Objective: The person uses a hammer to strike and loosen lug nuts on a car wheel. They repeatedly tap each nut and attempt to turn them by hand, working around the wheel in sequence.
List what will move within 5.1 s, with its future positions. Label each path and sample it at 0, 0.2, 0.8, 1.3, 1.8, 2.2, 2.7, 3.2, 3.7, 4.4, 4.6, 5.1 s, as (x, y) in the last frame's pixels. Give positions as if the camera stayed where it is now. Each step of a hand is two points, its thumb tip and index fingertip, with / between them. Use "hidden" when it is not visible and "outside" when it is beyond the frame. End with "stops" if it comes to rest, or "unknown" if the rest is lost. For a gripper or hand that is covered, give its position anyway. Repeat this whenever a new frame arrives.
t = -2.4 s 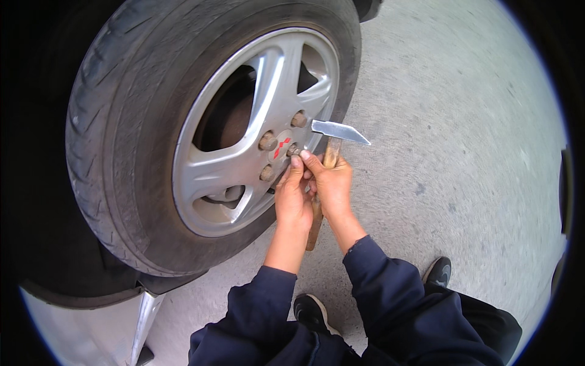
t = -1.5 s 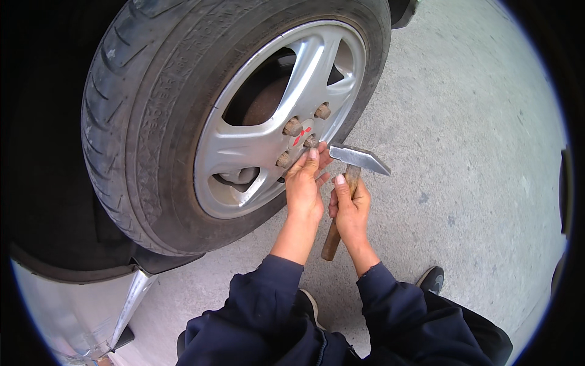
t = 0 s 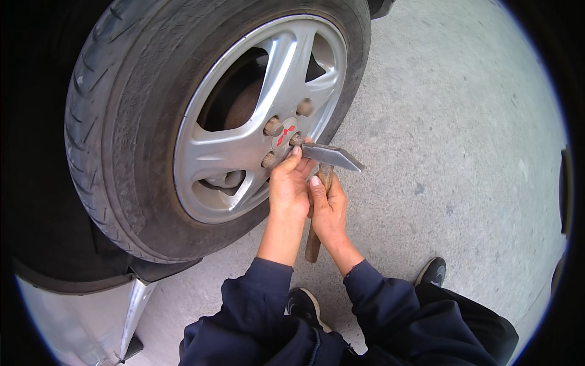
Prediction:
wooden-handled hammer: (324, 178) (322, 181) (323, 176) (325, 179) (319, 181) (309, 186) (300, 180) (314, 191) (298, 173) (289, 173) (287, 173) (291, 168)
left hand: (296, 146)/(303, 139) (297, 148)/(304, 142) (296, 148)/(298, 137) (296, 147)/(303, 139) (304, 184)/(305, 174) (306, 147)/(310, 142) (284, 133)/(292, 135) (288, 125)/(291, 129) (277, 128)/(289, 127) (277, 128)/(289, 129) (279, 127)/(289, 128) (281, 125)/(288, 128)
right hand: (314, 179)/(314, 169) (316, 179)/(315, 168) (313, 176)/(312, 167) (314, 177)/(310, 174) (310, 178)/(303, 179) (299, 181)/(294, 190) (293, 170)/(291, 178) (311, 185)/(309, 186) (293, 167)/(286, 173) (286, 167)/(276, 171) (287, 169)/(277, 173) (284, 163)/(275, 167)

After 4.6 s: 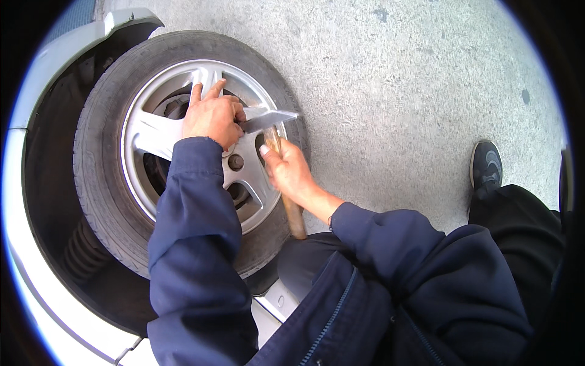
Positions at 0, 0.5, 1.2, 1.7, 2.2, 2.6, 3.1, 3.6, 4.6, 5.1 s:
wooden-handled hammer: (273, 143) (273, 137) (271, 139) (272, 137) (270, 140) (272, 137) (355, 129) (370, 130) stops
small metal lug nut cap: (258, 109) (299, 72) (375, 19) stops
left hand: (233, 130)/(239, 121) (232, 127)/(239, 122) (260, 151)/(260, 118) (270, 209)/(270, 191) (274, 208)/(270, 193) (275, 207)/(270, 192) (273, 210)/(267, 194) (272, 214)/(266, 200) (277, 220)/(270, 206) (278, 219)/(271, 204)
right hand: (267, 143)/(269, 150) (260, 142)/(265, 148) (261, 143)/(263, 144) (266, 136)/(272, 144) (266, 136)/(271, 143) (268, 132)/(274, 140) (346, 131)/(352, 135) (366, 132)/(382, 137) (247, 116)/(251, 112) (261, 107)/(263, 105)

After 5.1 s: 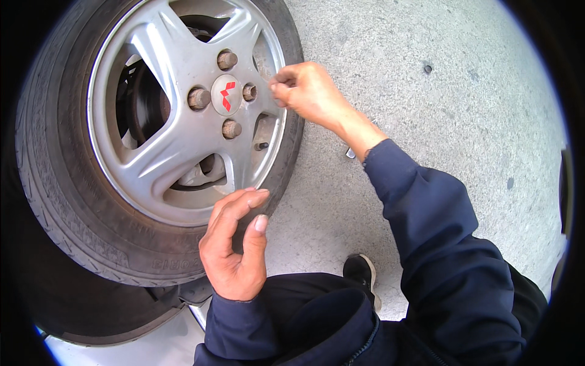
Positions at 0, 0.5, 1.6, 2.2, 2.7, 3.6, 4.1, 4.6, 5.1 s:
small metal lug nut cap: (428, 69) (428, 69) (271, 103) (252, 93) stops
left hand: (263, 220)/(260, 197) (272, 225)/(268, 200) (283, 221)/(280, 194) (278, 230)/(275, 204) stops
right hand: (277, 86)/(277, 86) (430, 70)/(428, 58) (280, 109)/(277, 95) (262, 97)/(264, 89) stops

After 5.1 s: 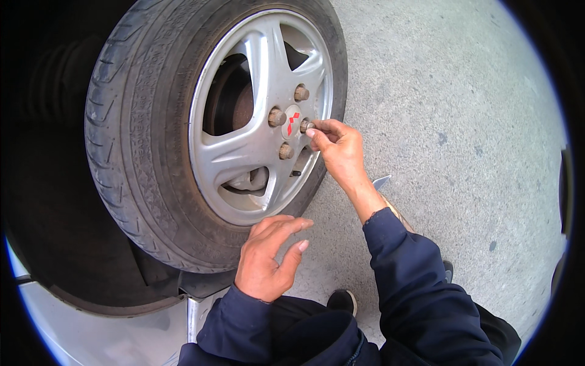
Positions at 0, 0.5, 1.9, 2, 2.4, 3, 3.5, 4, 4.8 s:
wooden-handled hammer: (388, 204) hidden (382, 197) (378, 189) (343, 156) (335, 156) (343, 154) (333, 156) (350, 146)
small metal lug nut cap: (310, 126) (308, 131) (276, 210) (276, 210) (276, 209) (280, 210) stops
left hand: (300, 245)/(306, 224) (301, 240)/(305, 213) (289, 211)/(286, 200) (288, 211)/(285, 199) (286, 211)/(285, 198) (289, 212)/(288, 199) stops
right hand: (310, 131)/(310, 126) (306, 139)/(310, 135) (380, 206)/(386, 196) (375, 197)/(374, 191) (344, 152)/(327, 165) (338, 148)/(324, 163) (342, 150)/(327, 166) (330, 150)/(319, 167) (347, 142)/(334, 158)

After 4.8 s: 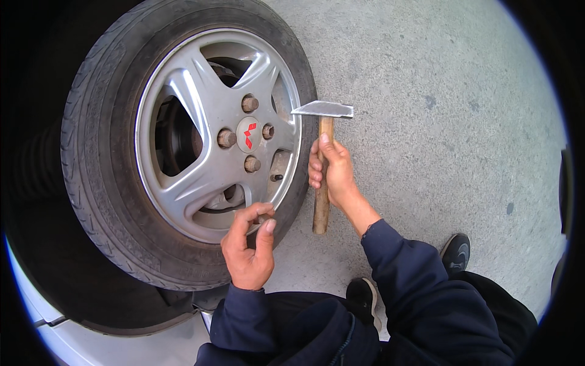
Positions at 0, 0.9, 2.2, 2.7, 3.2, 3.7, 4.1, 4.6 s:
wooden-handled hammer: (325, 137) (325, 137) (313, 146) (312, 146) (321, 143) (313, 156) (304, 158) (322, 156)
right hand: (321, 134)/(312, 153) (319, 135)/(313, 154) (309, 141)/(306, 161) (309, 140)/(307, 160) (316, 138)/(310, 158) (311, 147)/(298, 167) (306, 150)/(293, 169) (314, 155)/(307, 168)

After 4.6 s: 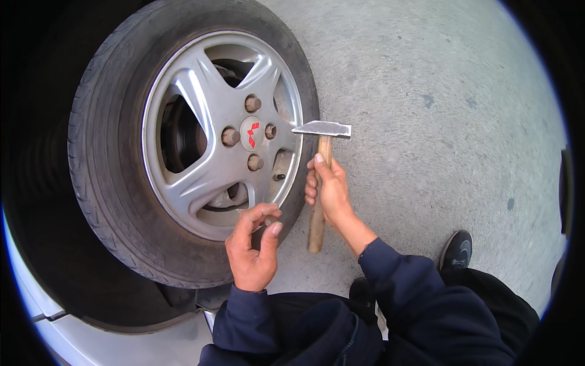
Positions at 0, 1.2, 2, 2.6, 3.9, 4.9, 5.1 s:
wooden-handled hammer: (324, 156) (308, 158) (300, 150) (314, 136) (301, 151) (304, 164) (313, 167)
small metal lug nut cap: (271, 221) (273, 228) (272, 227) (273, 229) (273, 229) (265, 230) (262, 230)
left hand: (278, 223)/(272, 207) (282, 231)/(275, 216) (281, 232)/(275, 216) (281, 232)/(274, 218) (279, 232)/(273, 216) (273, 233)/(270, 217) (268, 232)/(267, 218)
right hand: (316, 154)/(309, 167) (300, 165)/(305, 158) (296, 163)/(302, 158) (300, 158)/(306, 156) (294, 159)/(296, 152) (310, 146)/(300, 159) (314, 149)/(303, 161)

